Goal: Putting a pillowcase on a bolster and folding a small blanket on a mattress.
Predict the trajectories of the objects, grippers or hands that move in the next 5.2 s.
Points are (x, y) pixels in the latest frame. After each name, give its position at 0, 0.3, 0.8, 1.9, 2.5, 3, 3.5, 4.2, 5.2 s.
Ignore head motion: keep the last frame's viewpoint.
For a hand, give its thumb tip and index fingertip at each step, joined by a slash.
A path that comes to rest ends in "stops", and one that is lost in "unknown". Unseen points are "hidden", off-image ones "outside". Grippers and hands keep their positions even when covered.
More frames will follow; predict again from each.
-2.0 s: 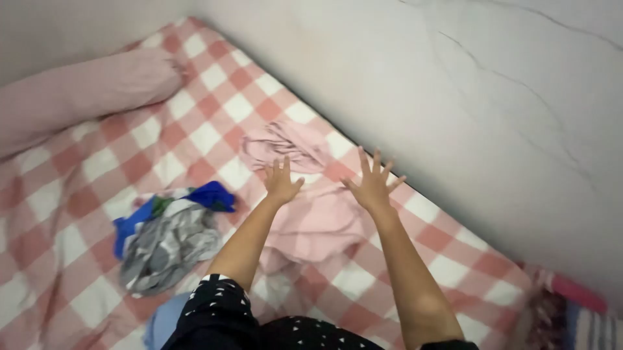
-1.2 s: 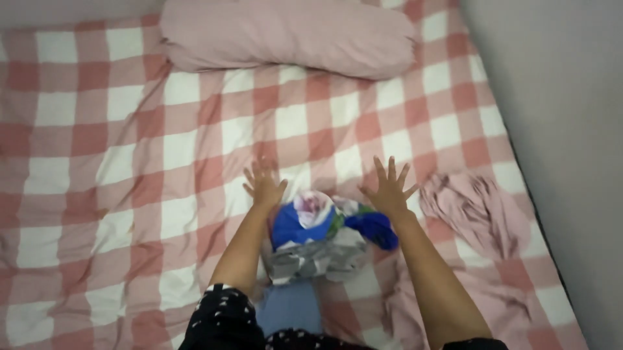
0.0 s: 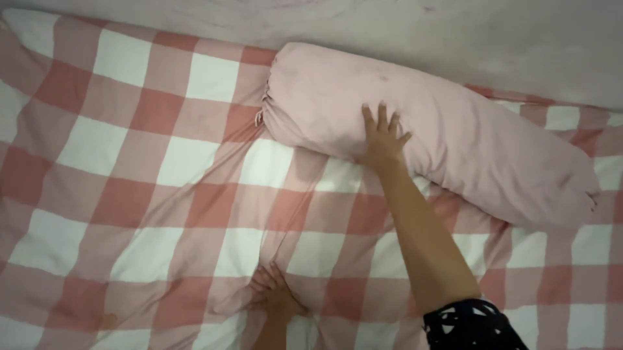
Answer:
pink bolster cover: (428, 131) (431, 117) (402, 161) outside outside outside outside outside outside
left hand: (313, 311)/(268, 262) (309, 302)/(269, 253) (293, 277)/(252, 228) unknown
right hand: (351, 160)/(366, 107) (378, 129)/(379, 110) (445, 187)/(448, 170) outside outside outside outside outside outside

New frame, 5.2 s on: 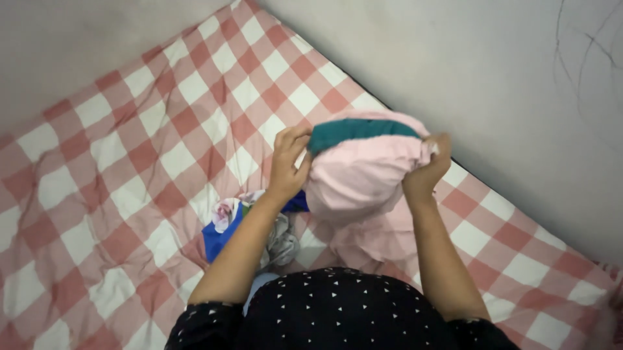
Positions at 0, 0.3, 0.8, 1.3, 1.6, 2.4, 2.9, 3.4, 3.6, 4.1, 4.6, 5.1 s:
pink bolster cover: (360, 175) (358, 175) (351, 191) (340, 204) (345, 209) (331, 222) (299, 199) (319, 204) (326, 212) (330, 217) (345, 213) (337, 202)
multicolored patchwork bolster: (360, 130) (358, 122) (347, 135) (342, 157) (343, 160) (295, 189) (306, 169) (328, 172) (324, 183) (346, 180) (395, 207) (385, 209)
left hand: (310, 154)/(311, 138) (319, 160)/(310, 146) (345, 161)/(350, 158) (329, 187)/(330, 176) (330, 190)/(334, 183) (339, 184)/(329, 188) (368, 161)/(357, 160) (391, 160)/(383, 153) (379, 154)/(380, 157) (310, 158)/(298, 161) (339, 192)/(335, 195) (325, 209)/(323, 209)
right hand: (423, 143)/(423, 150) (411, 151)/(416, 140) (383, 153)/(392, 155) (373, 205)/(370, 189) (376, 188)/(372, 185) (354, 219)/(349, 205) (320, 228)/(331, 209) (344, 244)/(342, 226) (364, 193)/(369, 183) (367, 189)/(377, 173) (345, 182)/(363, 182) (384, 154)/(396, 170)

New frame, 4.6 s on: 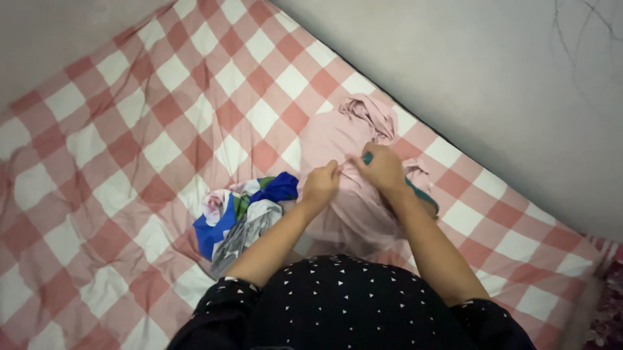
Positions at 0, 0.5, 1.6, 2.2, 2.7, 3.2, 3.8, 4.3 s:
pink bolster cover: (346, 190) (337, 178) (323, 198) (331, 204) (342, 210) (347, 188) (344, 173) (333, 170)
multicolored patchwork bolster: (399, 185) (390, 188) (314, 151) (326, 148) (331, 164) (311, 153) (301, 137) (285, 145)
left hand: (340, 169)/(336, 172) (324, 185)/(322, 186) (342, 152)/(329, 140) (363, 145)/(339, 136) (367, 182)/(333, 170) (340, 147)/(313, 144) (327, 117)/(296, 120) (297, 117)/(271, 129)
right hand: (348, 159)/(366, 159) (392, 129)/(404, 147) (344, 188)/(341, 180) (387, 173)/(378, 177) (376, 158)/(380, 159) (382, 148)/(371, 159) (360, 154)/(353, 167) (356, 178)/(362, 179)

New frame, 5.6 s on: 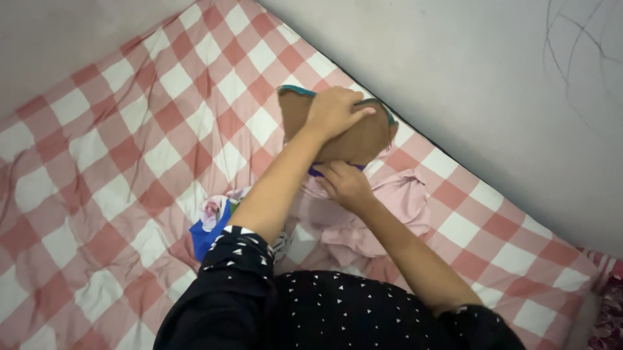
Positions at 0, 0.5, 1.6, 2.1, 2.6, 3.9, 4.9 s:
pink bolster cover: (321, 199) (334, 204) (326, 166) (324, 170) (322, 174) (333, 162) (307, 158)
multicolored patchwork bolster: (336, 131) (386, 161) (398, 176) (415, 184) (425, 230) (374, 247) (372, 258)
left hand: (372, 112)/(357, 105) (384, 124)/(379, 119) (319, 157)/(318, 157) (356, 190)/(345, 206) (357, 210)/(355, 209) (328, 214)/(329, 213) (334, 193)/(327, 190)
right hand: (319, 180)/(319, 168) (331, 139)/(343, 107) (412, 137)/(439, 131) (447, 136)/(476, 133) (364, 222)/(390, 196) (379, 194)/(384, 201) (332, 233)/(349, 226)

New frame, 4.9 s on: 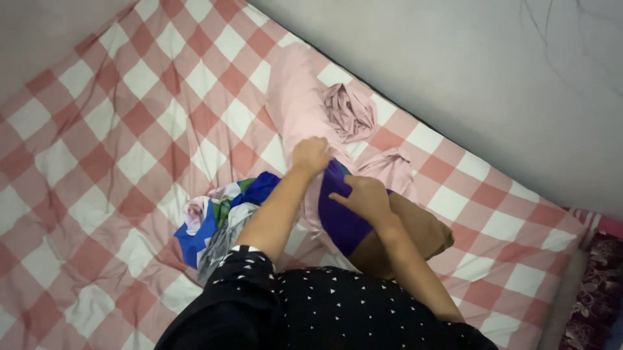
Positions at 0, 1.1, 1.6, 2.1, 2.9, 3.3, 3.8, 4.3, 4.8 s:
pink bolster cover: (300, 115) (317, 126) (292, 119) (292, 122) (284, 151) (298, 168) (309, 159) (301, 136) (286, 149)
multicolored patchwork bolster: (375, 222) (379, 203) (352, 206) (348, 211) (375, 218) (359, 256) (356, 259) (403, 220) (427, 222)
left hand: (331, 152)/(324, 149) (326, 190)/(322, 193) (313, 158)/(310, 162) (318, 162)/(299, 167) (319, 173)/(306, 167) (309, 218)/(305, 215) (305, 216)/(306, 216) (344, 167)/(344, 162) (319, 150)/(320, 143)
right hand: (332, 198)/(349, 190) (402, 155)/(401, 163) (312, 211)/(336, 169) (336, 201)/(342, 183) (413, 229)/(412, 212) (374, 242)/(377, 233) (353, 240)/(369, 229) (356, 196)/(369, 185) (380, 222)/(378, 214)

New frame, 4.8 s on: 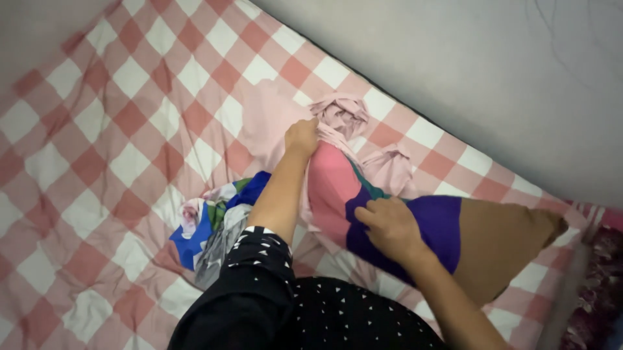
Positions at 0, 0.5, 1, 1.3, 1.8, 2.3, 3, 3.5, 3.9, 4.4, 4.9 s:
pink bolster cover: (277, 131) (296, 190) (296, 201) (293, 202) (291, 200) (304, 181) (289, 178) (291, 177) (292, 171) (286, 171) (284, 171)
multicolored patchwork bolster: (419, 231) (416, 214) (421, 226) (421, 242) (410, 278) (428, 256) (394, 254) (394, 251) (391, 242) (387, 239) (388, 259)
left hand: (314, 134)/(316, 126) (320, 208)/(320, 207) (280, 203)/(270, 198) (305, 208)/(283, 204) (267, 184)/(266, 182) (270, 152)/(268, 153) (359, 223)/(355, 210) (313, 187)/(315, 182) (344, 219)/(339, 197) (328, 223)/(335, 210) (341, 232)/(356, 216)
right hand: (368, 226)/(365, 218) (405, 241)/(402, 238) (371, 244)/(384, 214) (375, 239)/(373, 228) (371, 262)/(364, 241) (392, 240)/(394, 238) (336, 264)/(335, 260) (336, 261)/(334, 251) (345, 219)/(345, 211) (356, 215)/(371, 186) (342, 239)/(359, 225)

